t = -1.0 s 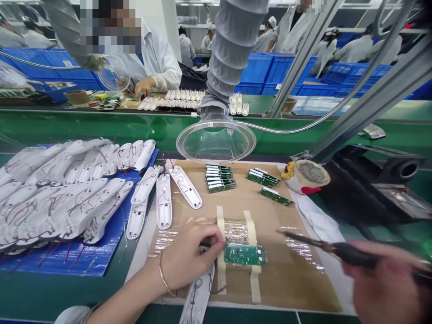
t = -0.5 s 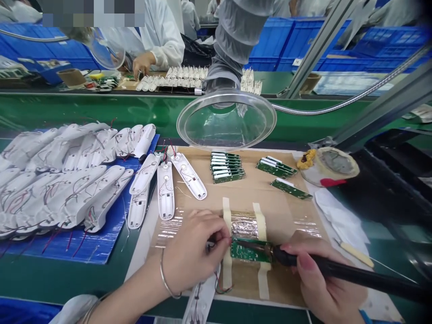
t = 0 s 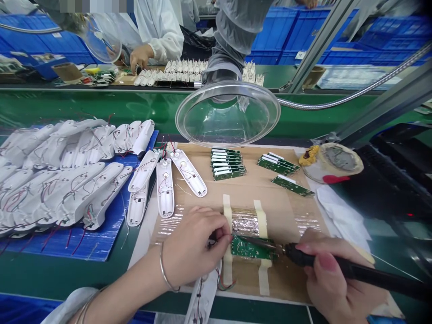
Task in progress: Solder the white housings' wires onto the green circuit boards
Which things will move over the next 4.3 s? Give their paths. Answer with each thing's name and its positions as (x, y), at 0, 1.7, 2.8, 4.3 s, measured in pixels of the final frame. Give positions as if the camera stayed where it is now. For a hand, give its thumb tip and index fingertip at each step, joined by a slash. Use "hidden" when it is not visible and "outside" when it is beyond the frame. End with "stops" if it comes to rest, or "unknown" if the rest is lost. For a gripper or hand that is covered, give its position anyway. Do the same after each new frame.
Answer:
black soldering iron: (307, 258) (368, 239) (309, 256) (297, 265)
white housing with wires: (206, 286) (210, 280) (183, 232) (183, 232)
left hand: (228, 237)/(226, 246) (242, 291)/(252, 280) (218, 240)/(226, 245) (221, 237)/(226, 242)
right hand: (314, 253)/(303, 253) (335, 232)/(343, 211) (308, 244)/(294, 245) (288, 254)/(279, 253)

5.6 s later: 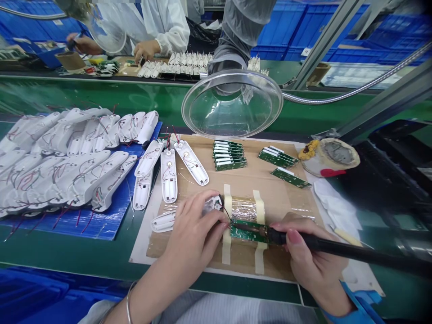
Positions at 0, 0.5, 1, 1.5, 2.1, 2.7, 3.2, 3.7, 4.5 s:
black soldering iron: (287, 238) (300, 242) (270, 261) (270, 264) (338, 271) (327, 286) (323, 293) (335, 296) (286, 260)
white housing with wires: (186, 213) (186, 215) (232, 265) (237, 268) (244, 272) (244, 275) (243, 274) (243, 273) (238, 280)
left hand: (220, 220)/(225, 224) (219, 221)/(224, 221) (221, 281)/(236, 260) (241, 271)/(247, 283) (242, 245)/(249, 251) (243, 244)/(246, 251) (242, 243)/(245, 250) (241, 244)/(245, 251) (233, 251)/(247, 253)
right hand: (282, 230)/(274, 229) (281, 244)/(276, 226) (248, 294)/(253, 239) (245, 298)/(251, 240) (327, 272)/(323, 255) (315, 275)/(305, 267) (311, 279)/(301, 272) (331, 291)/(317, 276) (259, 260)/(265, 241)

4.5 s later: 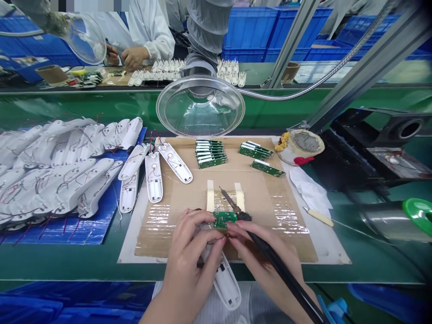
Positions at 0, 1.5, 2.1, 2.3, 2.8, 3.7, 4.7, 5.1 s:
black soldering iron: (258, 239) (355, 211) (292, 273) (289, 273) (294, 270) (241, 249) (290, 286) (291, 281)
white housing with wires: (217, 263) (211, 260) (211, 261) (211, 261) (209, 260) stops
left hand: (214, 239)/(225, 238) (213, 245)/(218, 246) (212, 242)/(221, 245) (213, 242)/(221, 245) (210, 240)/(219, 242) (205, 247)/(214, 252) stops
right hand: (238, 244)/(238, 224) (307, 197)/(330, 177) (292, 268)/(279, 263) (288, 265)/(276, 263) (293, 263)/(279, 260) (228, 247)/(222, 240) (298, 288)/(277, 279) (298, 279)/(281, 272)

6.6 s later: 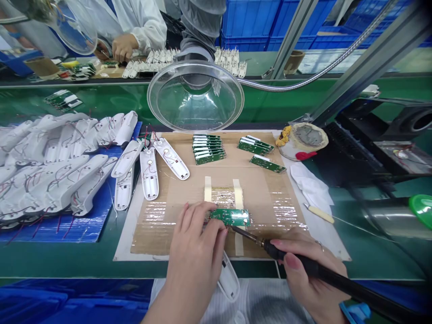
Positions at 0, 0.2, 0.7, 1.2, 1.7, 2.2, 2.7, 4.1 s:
black soldering iron: (287, 257) (286, 257) (285, 259) (297, 242) (260, 238) (285, 234) (302, 238) (298, 246)
left hand: (218, 228)/(223, 233) (219, 228)/(223, 233) (219, 227)/(224, 233) (219, 226)/(224, 232) (216, 245)/(227, 237) (220, 238)/(231, 239) (220, 233)/(231, 234) (219, 228)/(227, 236)
right hand: (280, 250)/(274, 246) (279, 250)/(273, 247) (280, 254)/(274, 251) (285, 246)/(281, 232) (235, 243)/(235, 220) (268, 237)/(272, 214) (310, 238)/(293, 230) (292, 243)/(285, 236)

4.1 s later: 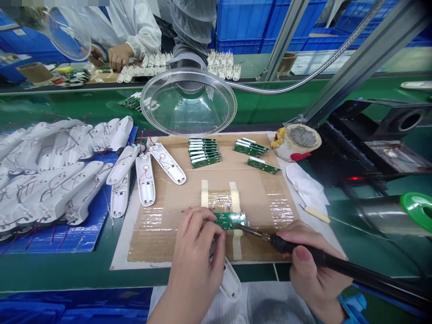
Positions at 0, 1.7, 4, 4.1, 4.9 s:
black soldering iron: (294, 248) hidden (347, 192) (314, 185) hidden
white housing with wires: (217, 260) (153, 63) stops
bunch of green circuit boards: (138, 102) hidden (289, 197) (276, 188) hidden
left hand: (216, 232)/(224, 240) (178, 88)/(172, 82) (318, 242)/(301, 172) (282, 218)/(285, 163) (172, 172)/(182, 168)

